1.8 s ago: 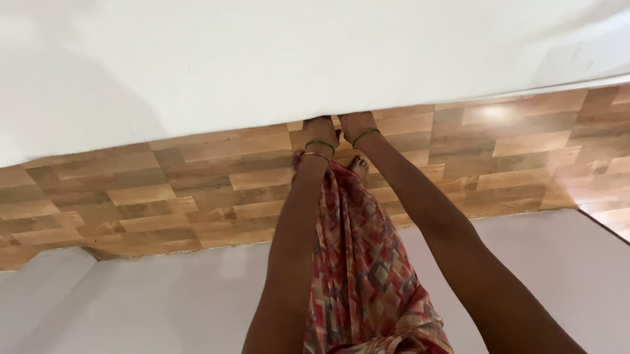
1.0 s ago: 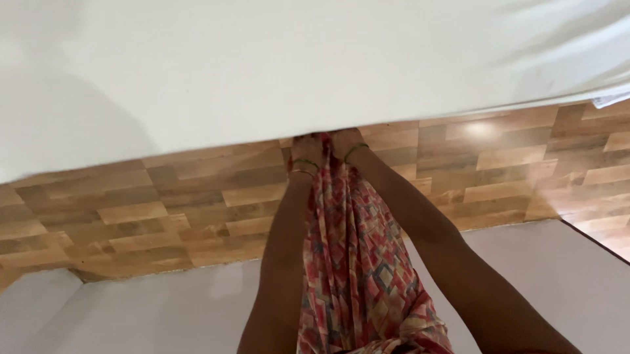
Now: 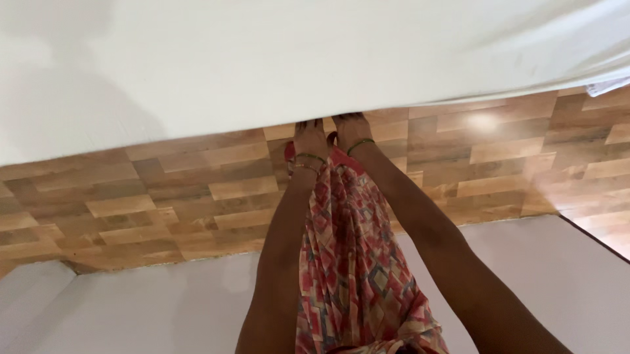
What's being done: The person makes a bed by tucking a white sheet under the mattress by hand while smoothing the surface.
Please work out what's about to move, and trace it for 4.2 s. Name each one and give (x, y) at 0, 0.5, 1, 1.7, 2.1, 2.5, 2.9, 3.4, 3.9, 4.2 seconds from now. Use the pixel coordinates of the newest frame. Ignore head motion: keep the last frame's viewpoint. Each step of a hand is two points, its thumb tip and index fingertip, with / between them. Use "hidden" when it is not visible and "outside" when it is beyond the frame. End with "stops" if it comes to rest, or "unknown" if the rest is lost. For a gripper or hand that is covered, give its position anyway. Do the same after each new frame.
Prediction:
white bed sheet: (290, 59) (290, 57) (281, 57) (284, 58) (282, 67) (280, 63) (275, 61) (279, 74) (278, 65) (277, 64)
left hand: (335, 133)/(317, 111) (335, 150)/(318, 132) (308, 126)/(295, 103) (334, 126)/(317, 105) (346, 143)/(325, 137) (343, 130)/(332, 103) (327, 149)/(315, 126) (324, 139)/(304, 123) (320, 146)/(315, 144) (311, 131)/(296, 116)
right hand: (334, 135)/(337, 112) (338, 135)/(339, 126) (321, 133)/(315, 101) (349, 126)/(345, 100) (351, 141)/(355, 129) (355, 127)/(362, 109) (350, 162)/(347, 129) (325, 141)/(325, 120) (336, 145)/(337, 130) (314, 137)/(315, 108)

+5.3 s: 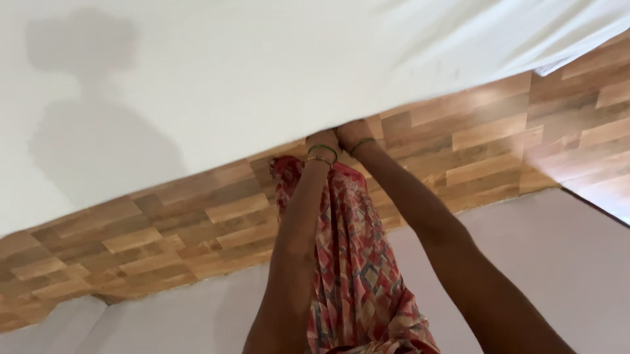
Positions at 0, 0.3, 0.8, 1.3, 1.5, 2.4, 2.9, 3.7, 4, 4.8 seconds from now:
white bed sheet: (251, 74) (254, 70) (217, 62) (225, 65) (240, 63) (258, 57) (250, 57) (264, 60) (264, 61) (250, 58)
left hand: (338, 145)/(327, 134) (326, 144)/(314, 135) (318, 127)/(303, 100) (349, 131)/(345, 102) (363, 136)/(348, 108) (355, 131)/(345, 120) (340, 145)/(334, 126) (362, 124)/(353, 120) (362, 123)/(351, 99) (354, 124)/(354, 102)
right hand: (342, 144)/(340, 130) (331, 134)/(329, 127) (323, 133)/(320, 105) (365, 118)/(369, 92) (368, 117)/(367, 97) (359, 129)/(361, 116) (365, 133)/(363, 111) (365, 112)/(365, 104) (367, 110)/(366, 91) (375, 117)/(370, 96)

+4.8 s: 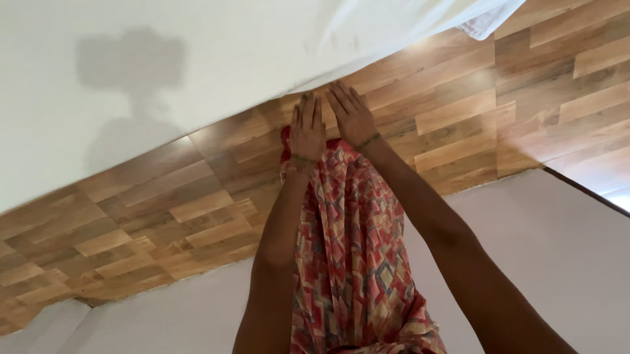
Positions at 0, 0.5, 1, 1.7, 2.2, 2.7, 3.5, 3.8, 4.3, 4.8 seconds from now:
white bed sheet: (202, 62) (220, 61) (202, 54) (182, 55) (199, 48) (193, 45) (168, 59) (184, 55) (196, 42) (204, 35)
left hand: (321, 122)/(316, 99) (333, 131)/(319, 117) (330, 130)/(311, 109) (321, 128)/(320, 102) (339, 117)/(329, 98) (340, 118)/(328, 94) (343, 93)/(334, 59) (336, 93)/(335, 72) (339, 122)/(333, 106) (354, 118)/(349, 103)
right hand: (341, 113)/(331, 92) (332, 113)/(334, 104) (328, 107)/(329, 97) (354, 111)/(349, 84) (339, 110)/(340, 90) (335, 99)/(332, 76) (352, 98)/(358, 61) (363, 87)/(367, 59) (355, 110)/(357, 93) (359, 113)/(357, 105)

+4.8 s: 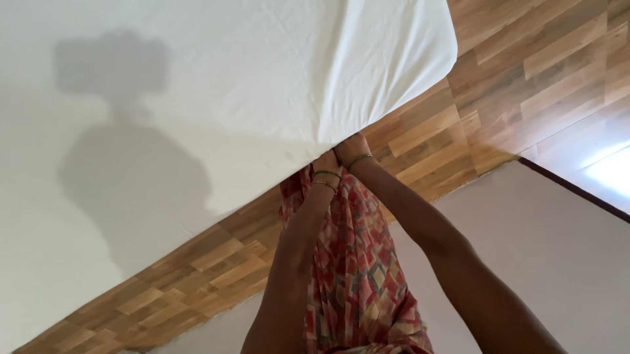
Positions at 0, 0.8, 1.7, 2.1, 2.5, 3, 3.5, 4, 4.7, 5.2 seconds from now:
white bed sheet: (187, 113) (218, 146) (202, 145) (196, 150) (193, 170) (199, 170) (198, 155) (199, 154) (215, 161) (214, 154)
left hand: (337, 146)/(329, 134) (317, 167)/(302, 154) (314, 152)/(312, 149) (314, 164)/(306, 146) (312, 205)/(295, 189) (283, 182)/(264, 166) (285, 183)/(281, 181) (282, 185)/(278, 179) (309, 161)/(303, 145) (329, 162)/(318, 155)
right hand: (339, 145)/(336, 137) (322, 142)/(314, 130) (314, 154)/(308, 139) (315, 160)/(308, 136) (314, 193)/(307, 170) (283, 178)/(271, 162) (285, 173)/(285, 164) (280, 176)/(279, 166) (337, 149)/(320, 135) (331, 156)/(325, 145)

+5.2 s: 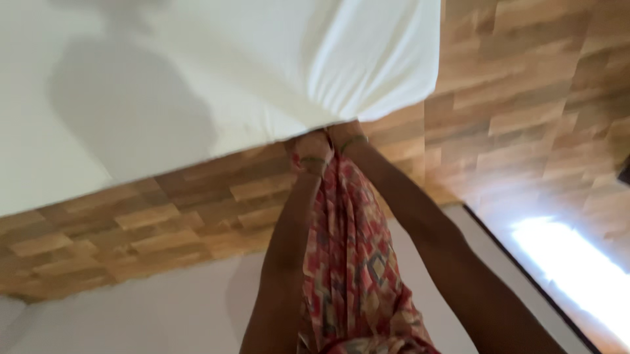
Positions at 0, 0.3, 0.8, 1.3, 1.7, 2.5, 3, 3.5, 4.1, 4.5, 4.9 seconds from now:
white bed sheet: (202, 79) (181, 61) (176, 87) (229, 141) (230, 145) (229, 134) (266, 151) (252, 147) (258, 153) (254, 140) (266, 147)
left hand: (329, 138)/(319, 127) (332, 136)/(322, 124) (324, 158)/(313, 138) (310, 152)/(299, 142) (326, 177)/(313, 164) (351, 173)/(341, 166) (340, 160)/(329, 155) (329, 155)/(315, 149) (358, 173)/(352, 159) (361, 158)/(356, 150) (365, 160)/(357, 149)
right hand: (332, 133)/(329, 120) (337, 148)/(334, 129) (323, 149)/(319, 133) (359, 182)/(352, 166) (347, 176)/(336, 159) (354, 170)/(357, 155) (352, 185)/(345, 165) (362, 184)/(354, 165) (368, 166)/(362, 154) (375, 155)/(369, 148) (368, 166)/(362, 152)

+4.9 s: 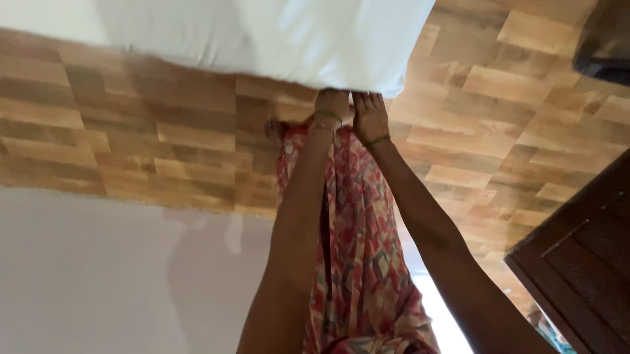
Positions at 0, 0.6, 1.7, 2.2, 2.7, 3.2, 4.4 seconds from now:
white bed sheet: (251, 37) (253, 40) (249, 38) (236, 32) (244, 35) (243, 29) (363, 14)
left hand: (352, 107)/(348, 92) (322, 112)/(316, 91) (319, 99)/(316, 81) (342, 93)/(336, 96) (369, 110)/(364, 93) (372, 110)/(367, 104) (413, 95)/(378, 91)
right hand: (354, 111)/(356, 90) (334, 118)/(329, 92) (330, 112)/(336, 86) (374, 118)/(377, 90) (371, 96)/(366, 84) (383, 95)/(373, 84) (401, 89)/(389, 79)

